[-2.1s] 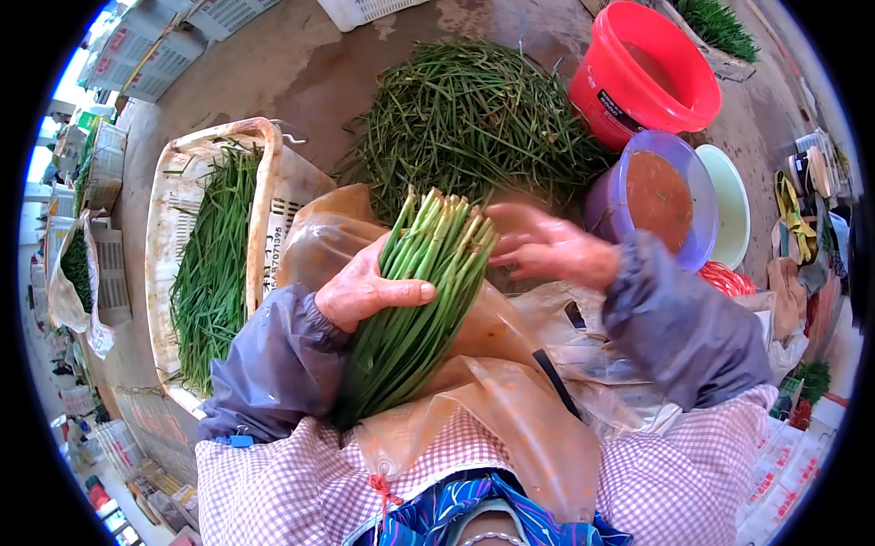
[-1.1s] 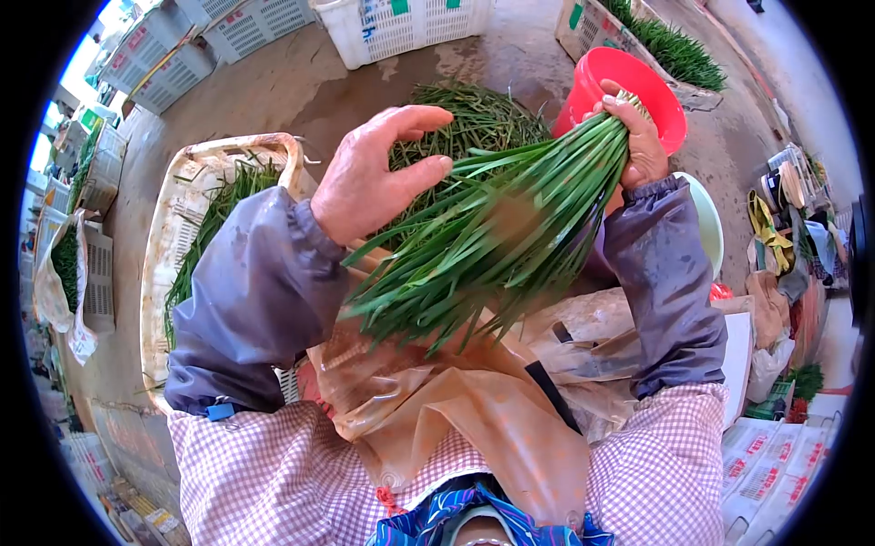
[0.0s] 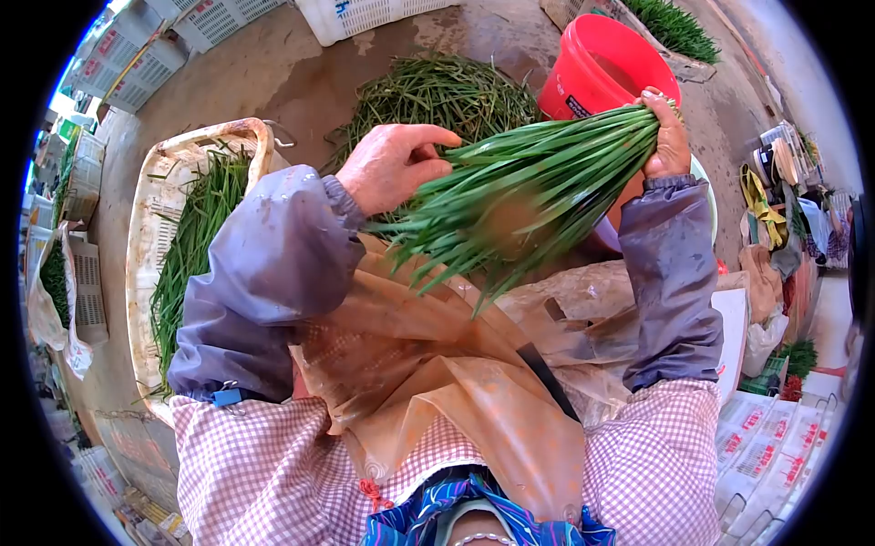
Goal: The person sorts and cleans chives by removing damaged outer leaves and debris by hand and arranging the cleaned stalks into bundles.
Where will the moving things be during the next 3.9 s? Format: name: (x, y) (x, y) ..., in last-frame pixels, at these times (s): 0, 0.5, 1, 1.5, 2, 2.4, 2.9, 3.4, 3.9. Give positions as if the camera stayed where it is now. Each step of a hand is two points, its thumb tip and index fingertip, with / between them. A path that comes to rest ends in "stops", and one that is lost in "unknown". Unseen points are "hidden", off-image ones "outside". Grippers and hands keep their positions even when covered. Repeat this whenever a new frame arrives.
bunch of green chives: (533, 191) (544, 192) (542, 200) (565, 208) (598, 196) (719, 164) (705, 318) (679, 393) hidden
left hand: (448, 171)/(452, 147) (458, 241)/(467, 222) (454, 239)/(454, 232) (387, 144)/(368, 148) (425, 153)/(430, 117) (443, 134)/(462, 78) (496, 183)/(511, 151) (424, 173)/(430, 112) (141, 252)/(141, 251)
right hand: (643, 92)/(645, 87) (651, 105)/(651, 101) (643, 114)/(644, 109) (691, 129)/(690, 111) (701, 131)/(702, 119) unknown

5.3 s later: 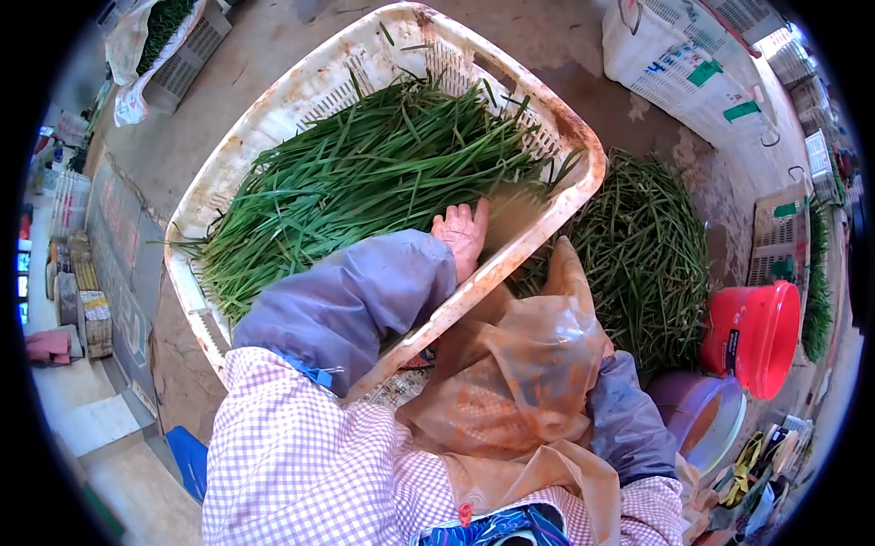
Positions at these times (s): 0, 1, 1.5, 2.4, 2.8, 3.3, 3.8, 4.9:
bunch of green chives: hidden (422, 223) (422, 230) (425, 240) (415, 234) (391, 239) (387, 253) (390, 306)
left hand: (471, 231)/(476, 201) (423, 218)/(409, 163) (423, 219)/(412, 164) (427, 246)/(421, 179) (442, 223)/(418, 177) (409, 222)/(399, 175) (343, 191)/(370, 192) (355, 305)/(460, 190)
right hand: (570, 342)/(572, 332) (529, 209)/(518, 157) (500, 210)/(493, 194) (494, 200)/(493, 195) (445, 189)/(450, 184) (406, 236)/(401, 157) (372, 224)/(371, 185) (455, 162)/(451, 154)

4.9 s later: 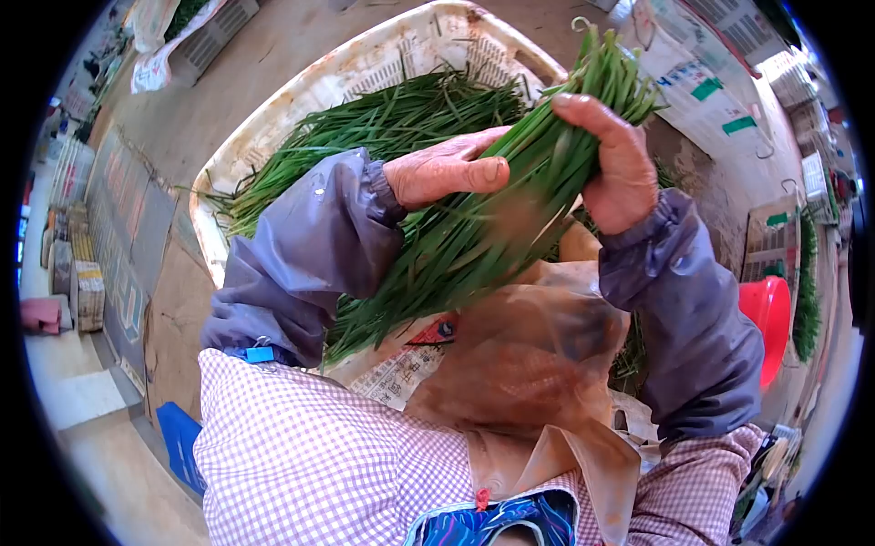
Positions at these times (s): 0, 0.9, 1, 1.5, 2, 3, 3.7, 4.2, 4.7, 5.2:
bunch of green chives: (492, 212) (650, 383) (643, 383) (599, 331) (635, 323) (689, 314) (645, 307) (637, 306) (641, 319) (648, 327)
left hand: (510, 170)/(543, 134) (683, 420)/(681, 392) (674, 411)/(670, 387) (629, 327)/(602, 336) (652, 345)/(644, 313) (621, 376)/(632, 355) (555, 383)/(580, 360) (550, 387)/(574, 358) (551, 380)/(579, 344) (565, 378)/(595, 341)
right hand: (561, 101)/(552, 99) (714, 323)/(703, 315) (690, 331)/(679, 324) (631, 323)/(609, 305) (657, 307)/(642, 300) (727, 306)/(722, 308) (746, 346)/(747, 340) (691, 358)/(697, 353) (739, 328)/(754, 315) (761, 311)/(757, 302)

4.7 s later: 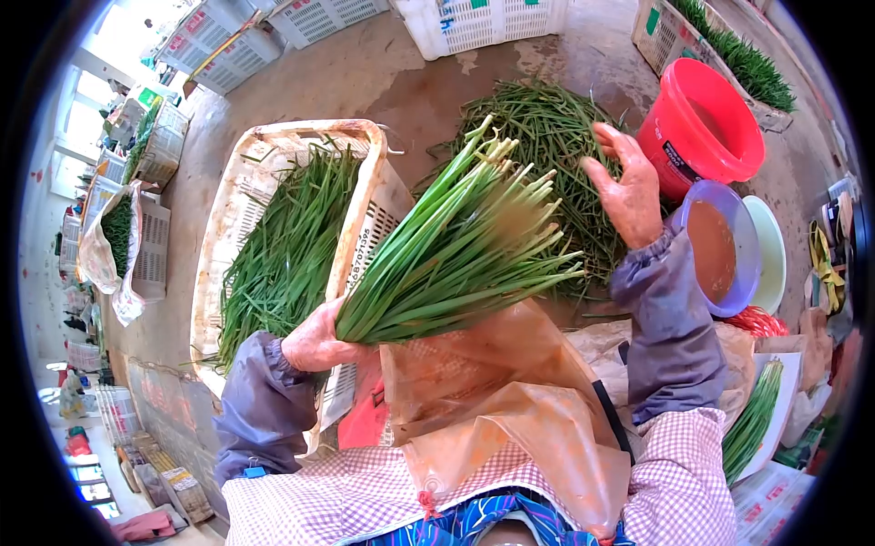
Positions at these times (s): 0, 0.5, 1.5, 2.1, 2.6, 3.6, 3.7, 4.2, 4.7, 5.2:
bunch of green chives: (444, 253) (450, 256) (460, 282) (470, 320) (438, 296) (449, 275) (448, 276) (455, 274) (454, 278) (456, 285)
left hand: (369, 355)/(387, 314) (372, 349)/(386, 305) (378, 355)/(383, 317) (378, 361)/(402, 307) (335, 314)/(358, 251) (360, 327)/(379, 284) (359, 330)/(374, 287) (359, 325)/(380, 289) (364, 324)/(390, 289) (362, 323)/(388, 292)
right hand: (586, 159)/(597, 129) (574, 121)/(567, 117) (551, 211)/(555, 208) (528, 282)/(491, 245) (540, 182)/(527, 189) (525, 298)/(530, 283) (551, 276)/(553, 268) (565, 211)/(555, 213) (581, 212)/(592, 196) (605, 175)/(603, 186)

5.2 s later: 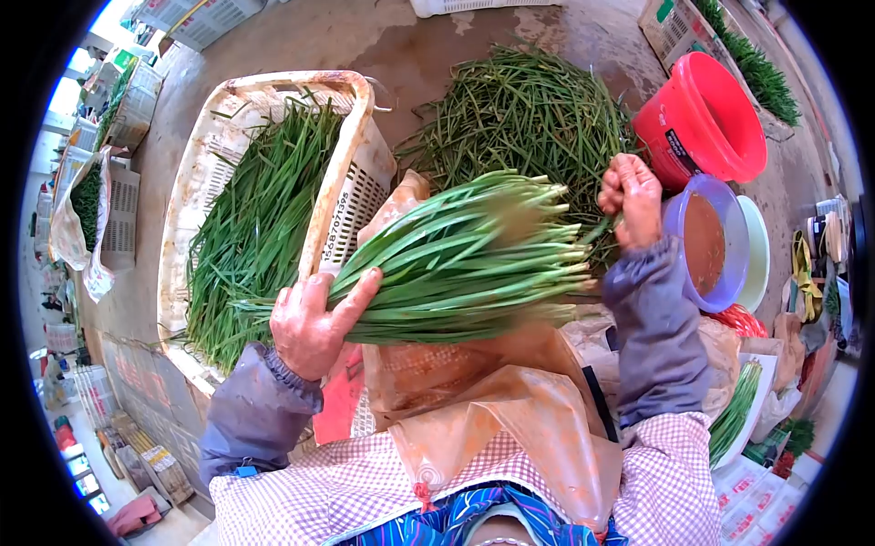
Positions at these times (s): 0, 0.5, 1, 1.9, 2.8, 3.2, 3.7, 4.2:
bunch of green chives: (451, 266) (442, 275) (468, 269) (469, 264) (444, 248) stops
left hand: (341, 306)/(373, 272) (345, 294)/(370, 257) (352, 292)/(378, 260) (359, 294)/(376, 254) (373, 305)/(358, 253) (376, 311)/(357, 259) (373, 314)/(355, 266) (380, 315)/(356, 267)
right hand: (619, 157)/(615, 168) (493, 167)/(493, 176) (561, 161)/(546, 155) (550, 161)/(540, 170) (655, 166)/(646, 159) (595, 276)/(576, 282) (592, 278)/(593, 268) (555, 279)/(550, 283)

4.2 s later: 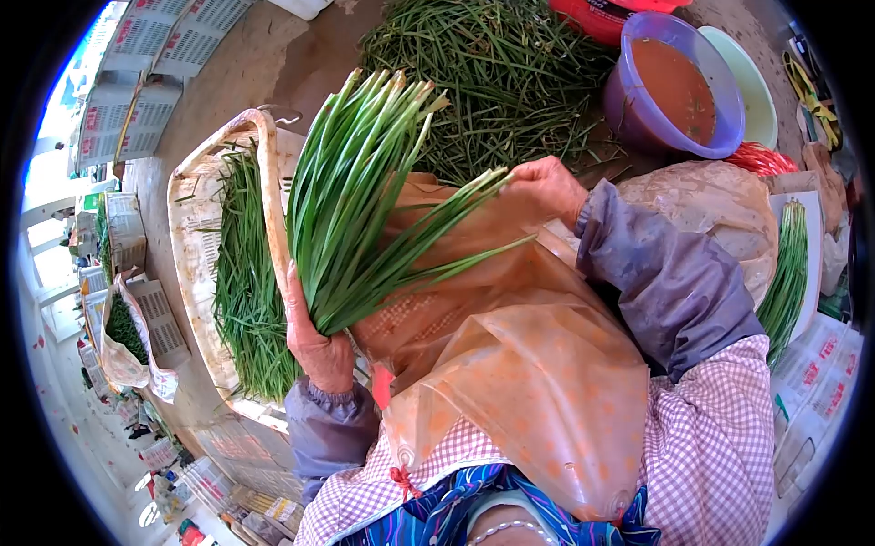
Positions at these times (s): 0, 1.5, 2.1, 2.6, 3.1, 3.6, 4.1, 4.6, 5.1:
bunch of green chives: (355, 212) (390, 272) (436, 244) (410, 241) (384, 254) (395, 279) (429, 263) (503, 138) hidden
left hand: (333, 298)/(289, 267) (353, 224)/(321, 170) (452, 230)/(427, 156) (448, 214)/(464, 134) (426, 232)/(468, 180) (444, 223)/(460, 181) (480, 237)/(506, 193) (518, 17)/(514, 8) unknown
right hand: (503, 189)/(502, 195) (433, 155)/(394, 168) (468, 118)/(439, 121) (440, 161)/(419, 125) (452, 37)/(425, 38) (405, 109)/(400, 103) (464, 12)/(431, 12) (602, 2)/outside unknown

